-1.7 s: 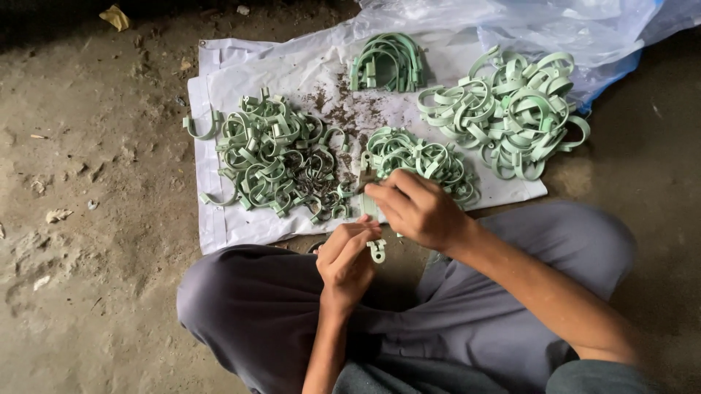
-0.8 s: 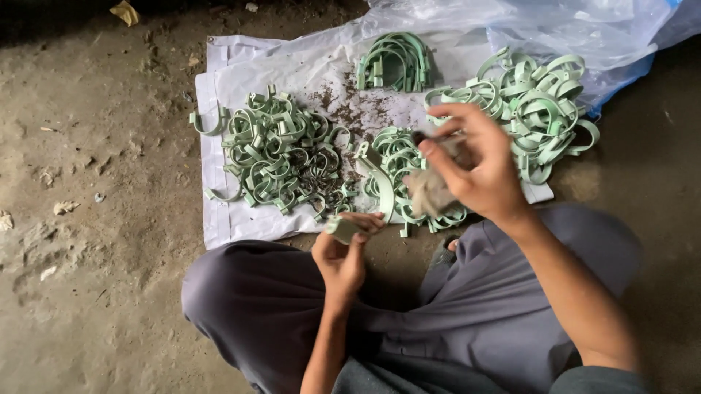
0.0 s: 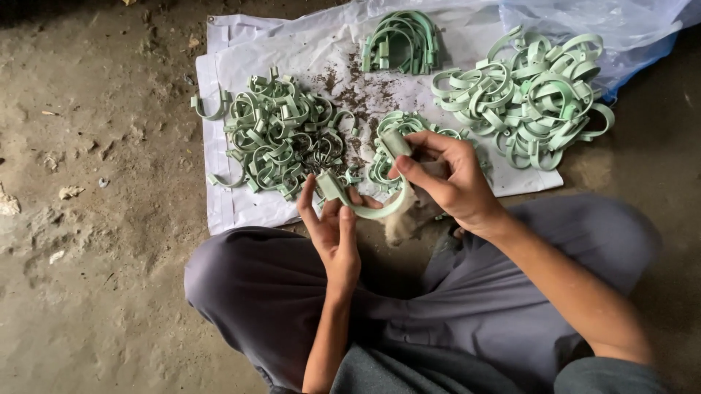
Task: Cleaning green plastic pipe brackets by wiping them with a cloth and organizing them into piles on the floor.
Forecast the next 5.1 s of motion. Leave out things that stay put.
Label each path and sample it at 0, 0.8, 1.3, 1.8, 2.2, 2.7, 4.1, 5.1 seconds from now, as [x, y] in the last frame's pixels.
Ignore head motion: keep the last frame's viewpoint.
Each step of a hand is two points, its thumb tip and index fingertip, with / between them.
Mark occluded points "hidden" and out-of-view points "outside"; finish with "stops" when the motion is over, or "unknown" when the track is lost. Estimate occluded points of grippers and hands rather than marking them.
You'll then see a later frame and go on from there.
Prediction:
pale green U-shaped pipe bracket: [370, 208] [343, 191] [341, 194] [359, 184] [364, 186] [363, 185] [361, 173] [375, 144]
beige cloth wrapped around a small blade: [410, 213] [398, 194] [400, 203] [411, 201] [397, 198] [406, 197] [399, 223] [419, 171]
left hand: [345, 209]/[310, 178] [364, 204]/[368, 197] [362, 214]/[373, 207] [353, 203]/[368, 208] [359, 205]/[377, 212] [362, 204]/[377, 205] [381, 203]/[377, 193] [382, 171]/[389, 172]
right hand: [393, 157]/[389, 151] [387, 169]/[391, 144] [393, 168]/[379, 165] [392, 168]/[391, 162] [382, 185]/[376, 181] [398, 157]/[395, 155] [378, 187]/[368, 189] [392, 152]/[391, 143]

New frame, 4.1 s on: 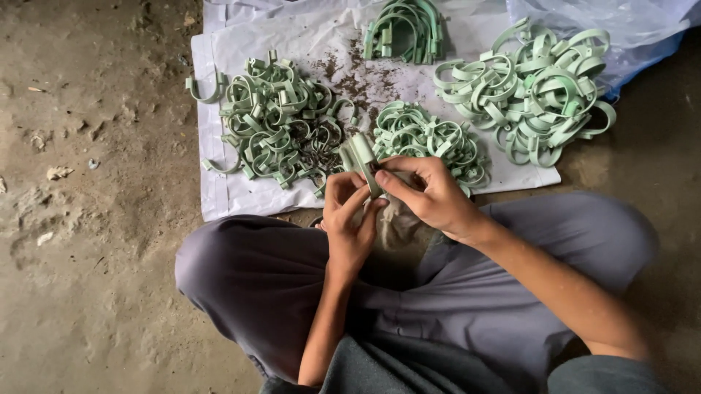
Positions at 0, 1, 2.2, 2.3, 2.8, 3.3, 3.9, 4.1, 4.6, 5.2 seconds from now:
pale green U-shaped pipe bracket: [363, 164] [377, 135] [387, 144] [396, 155] [418, 160] [389, 174] [395, 177] [400, 176] [385, 162] [398, 165]
beige cloth wrapped around a small blade: [400, 217] [422, 163] [406, 175] [417, 167] [439, 170] [423, 183] [428, 185] [436, 184] [416, 196] [423, 190]
left hand: [381, 195]/[378, 185] [384, 162]/[391, 164] [384, 177]/[395, 177] [389, 181]/[398, 185] [410, 202]/[416, 198] [385, 194]/[392, 198] [389, 202]/[389, 216] [389, 201]/[390, 216] [378, 188]/[379, 206] [390, 190]/[402, 192]
right hand: [380, 179]/[370, 180] [395, 143]/[395, 134] [398, 155]/[384, 150] [404, 136]/[397, 129] [421, 128]/[418, 126] [399, 170]/[397, 165] [408, 159]/[401, 159] [412, 159]/[406, 159] [394, 176]/[388, 174] [407, 162]/[408, 161]

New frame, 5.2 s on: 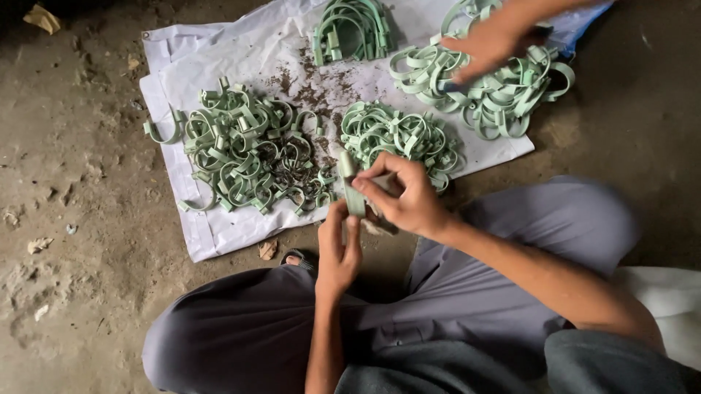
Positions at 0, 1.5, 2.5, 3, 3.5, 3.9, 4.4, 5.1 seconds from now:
beige cloth wrapped around a small blade: [380, 210] [381, 207] [367, 212] [366, 218] [371, 219] [375, 207] [381, 205] [378, 197]
left hand: [348, 216]/[362, 214] [343, 212]/[352, 218] [340, 198]/[337, 187] [342, 203]/[359, 221] [357, 216]/[361, 196] [362, 214]/[367, 210] [364, 227]/[369, 209] [341, 221]/[358, 221]
right hand: [358, 185]/[360, 184] [361, 179]/[365, 180] [350, 190]/[338, 163] [345, 207]/[332, 188] [345, 198]/[325, 198] [353, 193]/[336, 181] [353, 189]/[346, 185] [350, 184]/[349, 184]

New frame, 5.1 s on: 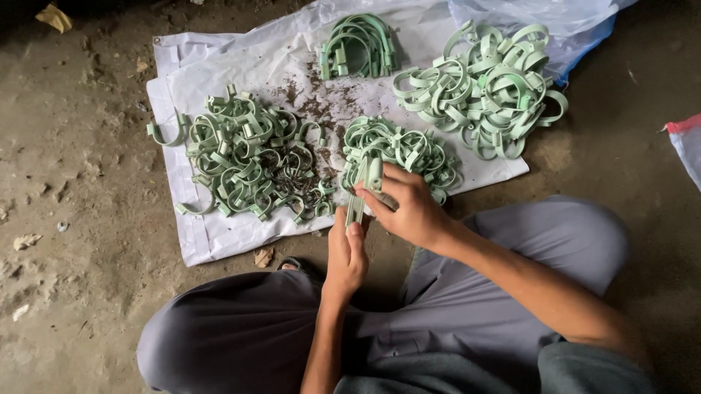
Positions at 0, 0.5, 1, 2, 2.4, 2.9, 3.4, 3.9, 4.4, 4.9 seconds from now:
pale green U-shaped pipe bracket: [363, 192] [356, 193] [353, 197] [362, 210] [363, 199] [364, 205] [371, 208] [344, 219] [357, 172] [412, 190]
beige cloth wrapped around a small blade: [384, 204] [381, 207] [377, 210] [379, 195] [390, 208] [395, 205] [400, 201] [395, 227] [395, 214] [390, 223]
left hand: [347, 225]/[362, 227] [344, 221]/[360, 223] [346, 222]/[364, 228] [362, 228]/[372, 245] [375, 231]/[341, 208] [368, 228]/[376, 238] [379, 243]/[378, 241] [313, 231]/[335, 234] [307, 214]/[326, 240] [333, 213]/[323, 196]
right hand: [358, 189]/[356, 190] [360, 200]/[377, 206] [364, 197]/[366, 204] [371, 183]/[371, 182] [370, 186]/[371, 183] [367, 188]/[370, 191] [389, 160]/[375, 159] [364, 190]/[365, 193] [397, 155]/[388, 170] [425, 172]/[401, 174]

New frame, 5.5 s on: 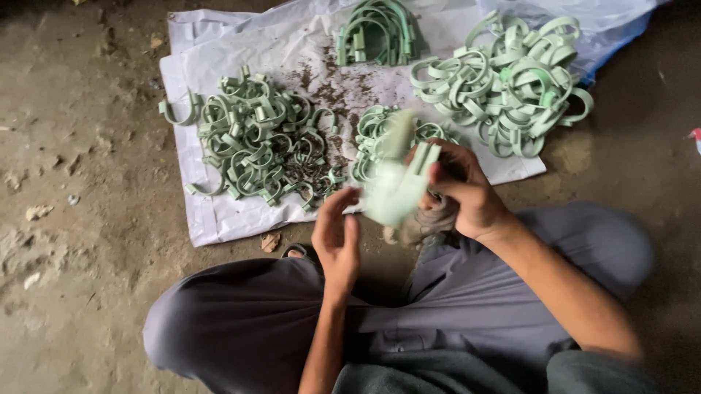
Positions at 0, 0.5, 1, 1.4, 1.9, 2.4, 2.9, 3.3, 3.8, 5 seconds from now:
pale green U-shaped pipe bracket: [394, 181] [325, 206] [373, 169] [374, 155] [333, 206] [320, 196] [344, 186] [352, 190] [357, 192] [366, 208]
beige cloth wrapped around a small blade: [422, 221] [401, 220] [415, 234] [427, 232] [393, 240] [375, 231] [377, 236] [379, 240] [390, 225] [403, 216]
left hand: [354, 212]/[348, 186] [303, 223]/[311, 214] [367, 223]/[364, 199] [442, 267]/[412, 196] [351, 227]/[335, 192] [309, 217]/[336, 195] [367, 229]/[358, 193] [370, 231]/[370, 202] [380, 242]/[381, 214] [358, 233]/[371, 235]
right hand: [430, 172]/[418, 172] [377, 209]/[372, 166] [438, 177]/[408, 164] [444, 183]/[420, 165] [378, 217]/[370, 199] [383, 202]/[376, 191] [359, 220]/[354, 220] [364, 223]/[359, 227] [382, 214]/[377, 214] [386, 205]/[385, 205]

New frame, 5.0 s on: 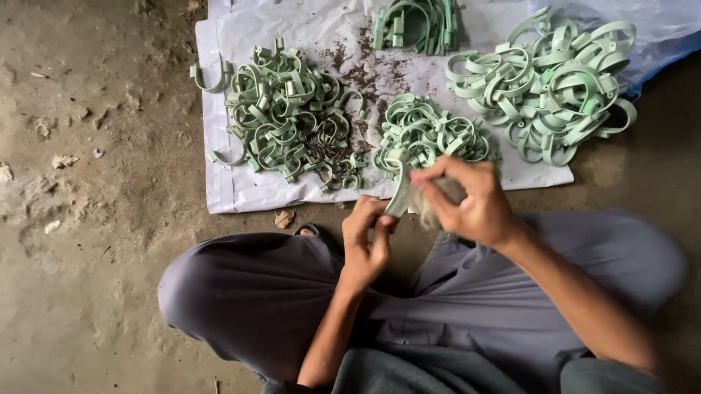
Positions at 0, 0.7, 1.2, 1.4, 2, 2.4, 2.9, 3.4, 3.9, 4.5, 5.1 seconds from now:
pale green U-shaped pipe bracket: [400, 190] [424, 193] [419, 200] [432, 206] [379, 188] [362, 193] [366, 190] [361, 190] [347, 193] [371, 196] [381, 192]
beige cloth wrapped around a small blade: [435, 204] [453, 205] [457, 213] [471, 216] [447, 205] [432, 199] [425, 215] [424, 216] [422, 218] [457, 199] [419, 206]
left hand: [389, 214]/[400, 219] [405, 232]/[410, 233] [395, 234]/[404, 236] [397, 214]/[413, 226] [405, 217]/[404, 205] [397, 207]/[396, 192] [399, 204]/[398, 190] [384, 210]/[390, 195] [373, 218]/[378, 203] [376, 227]/[391, 228] [367, 207]/[381, 216]
right hand: [419, 191]/[418, 190] [433, 159]/[431, 159] [454, 163]/[437, 154] [460, 179]/[441, 166] [433, 184]/[424, 147] [417, 188]/[413, 175] [414, 176]/[411, 169] [399, 193]/[395, 186] [427, 210]/[421, 202] [457, 182]/[450, 175] [405, 191]/[402, 186]

